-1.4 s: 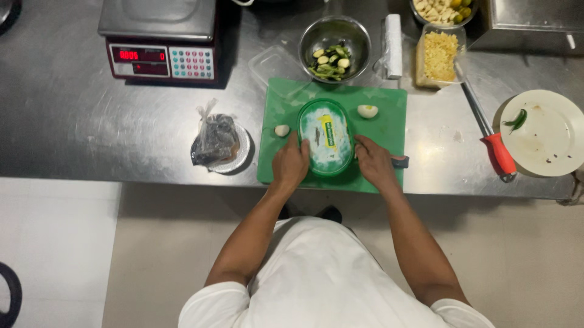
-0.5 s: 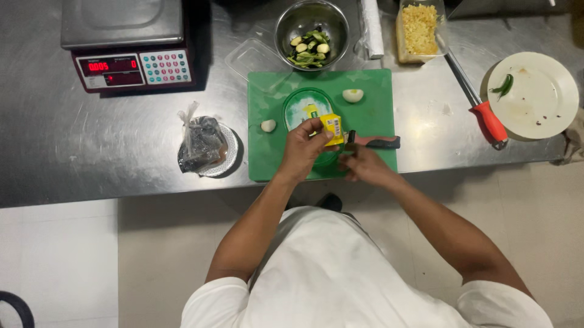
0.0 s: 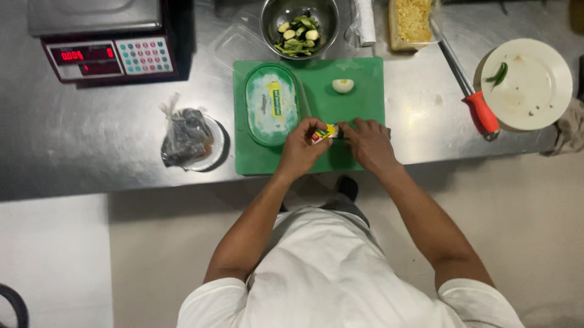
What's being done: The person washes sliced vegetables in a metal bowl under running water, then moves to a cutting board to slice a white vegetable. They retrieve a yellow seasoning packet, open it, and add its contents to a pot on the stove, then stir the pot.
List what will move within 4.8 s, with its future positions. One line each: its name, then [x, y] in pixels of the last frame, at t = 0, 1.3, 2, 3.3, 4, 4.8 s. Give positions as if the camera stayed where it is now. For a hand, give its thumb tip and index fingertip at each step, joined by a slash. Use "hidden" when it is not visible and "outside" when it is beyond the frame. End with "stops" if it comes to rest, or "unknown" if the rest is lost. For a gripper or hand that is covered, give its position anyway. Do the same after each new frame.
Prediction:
yellow seasoning packet: [324, 134] [338, 129] [341, 133] [374, 131] stops
kitchen knife with red and black handle: [341, 132] [346, 122] [357, 109] stops
left hand: [329, 139]/[324, 129] [345, 125]/[345, 115] [340, 138]/[338, 122] [371, 136]/[366, 131] [370, 140]/[365, 138] [362, 121]/[362, 124]
right hand: [351, 144]/[343, 122] [361, 148]/[352, 121] [373, 136]/[367, 116] [380, 127]/[379, 127] [381, 134]/[381, 132] [409, 127]/[403, 128]

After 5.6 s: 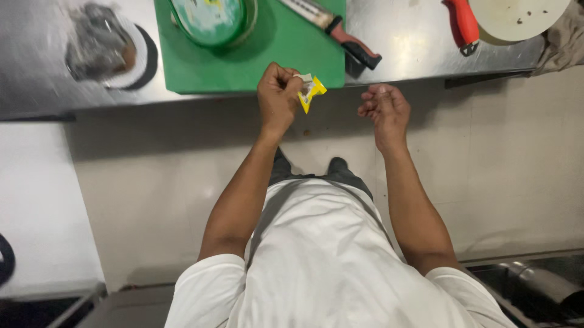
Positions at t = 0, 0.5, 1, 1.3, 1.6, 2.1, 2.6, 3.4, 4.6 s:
yellow seasoning packet: [309, 90] [315, 141] [285, 138] [281, 138] [286, 136] [304, 129] [473, 66] hidden hidden
seasoning cube in orange-gold wrapper: hidden hidden hidden hidden hidden [337, 116] [539, 82] outside [349, 77]
left hand: [297, 76]/[291, 81] [305, 144]/[303, 147] [282, 135]/[279, 137] [279, 133]/[276, 135] [283, 130]/[281, 133] [301, 128]/[295, 124] [468, 67]/[467, 62] outside [362, 97]/[348, 89]
right hand: [381, 89]/[372, 90] [334, 146]/[334, 138] [294, 138]/[298, 125] [290, 135]/[293, 127] [289, 134]/[290, 126] [329, 116]/[334, 105] [528, 88]/[556, 75] outside [359, 72]/[348, 60]

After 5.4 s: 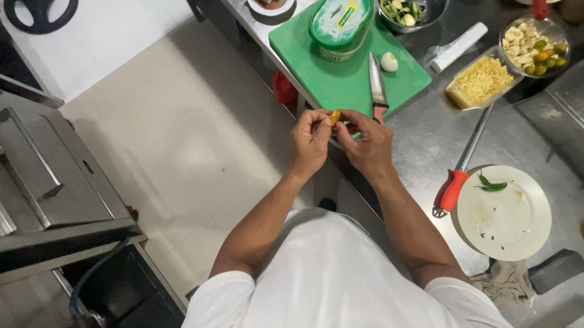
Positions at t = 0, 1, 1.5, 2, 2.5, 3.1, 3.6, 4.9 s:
seasoning cube in orange-gold wrapper: [335, 118] [323, 140] [242, 164] [95, 258] outside outside outside outside
left hand: [327, 119]/[329, 120] [315, 141]/[316, 141] [227, 176]/[227, 169] [94, 273]/[83, 267] outside outside outside outside
right hand: [337, 124]/[342, 109] [329, 145]/[329, 134] [259, 149]/[253, 153] [95, 241]/[95, 244] outside outside outside outside

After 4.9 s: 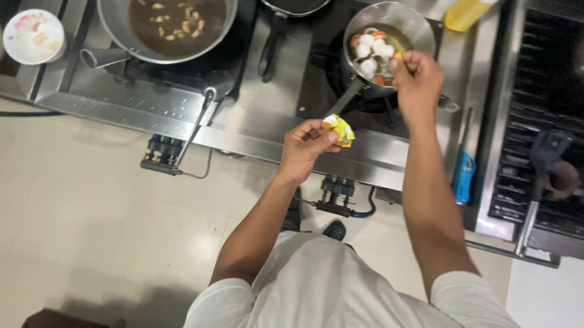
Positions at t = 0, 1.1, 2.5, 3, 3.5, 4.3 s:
seasoning cube in orange-gold wrapper: [339, 130] outside outside outside outside hidden
left hand: [332, 133]/[332, 126] outside outside outside outside outside
right hand: [397, 60]/[402, 55] outside outside outside outside outside

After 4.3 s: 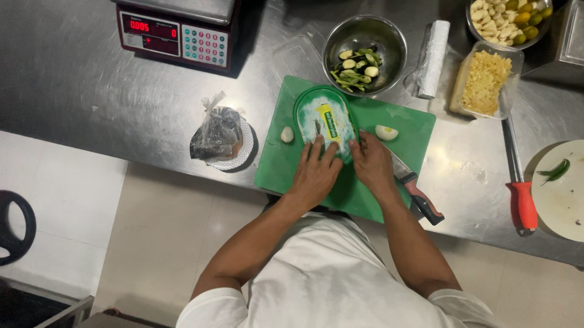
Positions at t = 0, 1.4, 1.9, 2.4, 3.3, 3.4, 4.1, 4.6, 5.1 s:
left hand: [337, 172]/[335, 160] [247, 62]/[233, 35] [221, 69]/[207, 49] [221, 69]/[209, 51] [309, 150]/[306, 122] [330, 172]/[335, 144] outside outside outside

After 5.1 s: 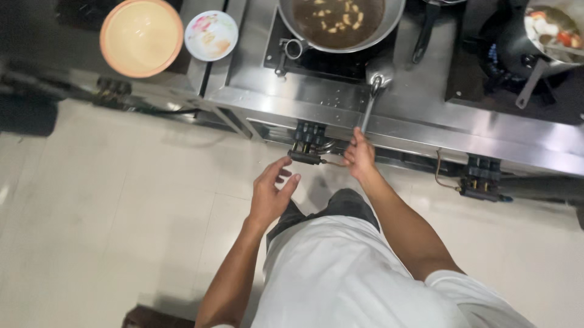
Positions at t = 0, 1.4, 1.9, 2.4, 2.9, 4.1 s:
metal ladle: [371, 102] [349, 29] outside [343, 28] outside outside
left hand: [298, 178]/[290, 159] [300, 145]/[292, 128] [298, 146]/[290, 130] [296, 145]/[287, 129] [297, 144]/[288, 129] [300, 146]/[292, 131]
right hand: [356, 120]/[351, 135] [369, 48]/[368, 52] [404, 22]/[411, 19] [359, 40]/[364, 44] [381, 19]/[385, 22] [400, 13]/[407, 15]

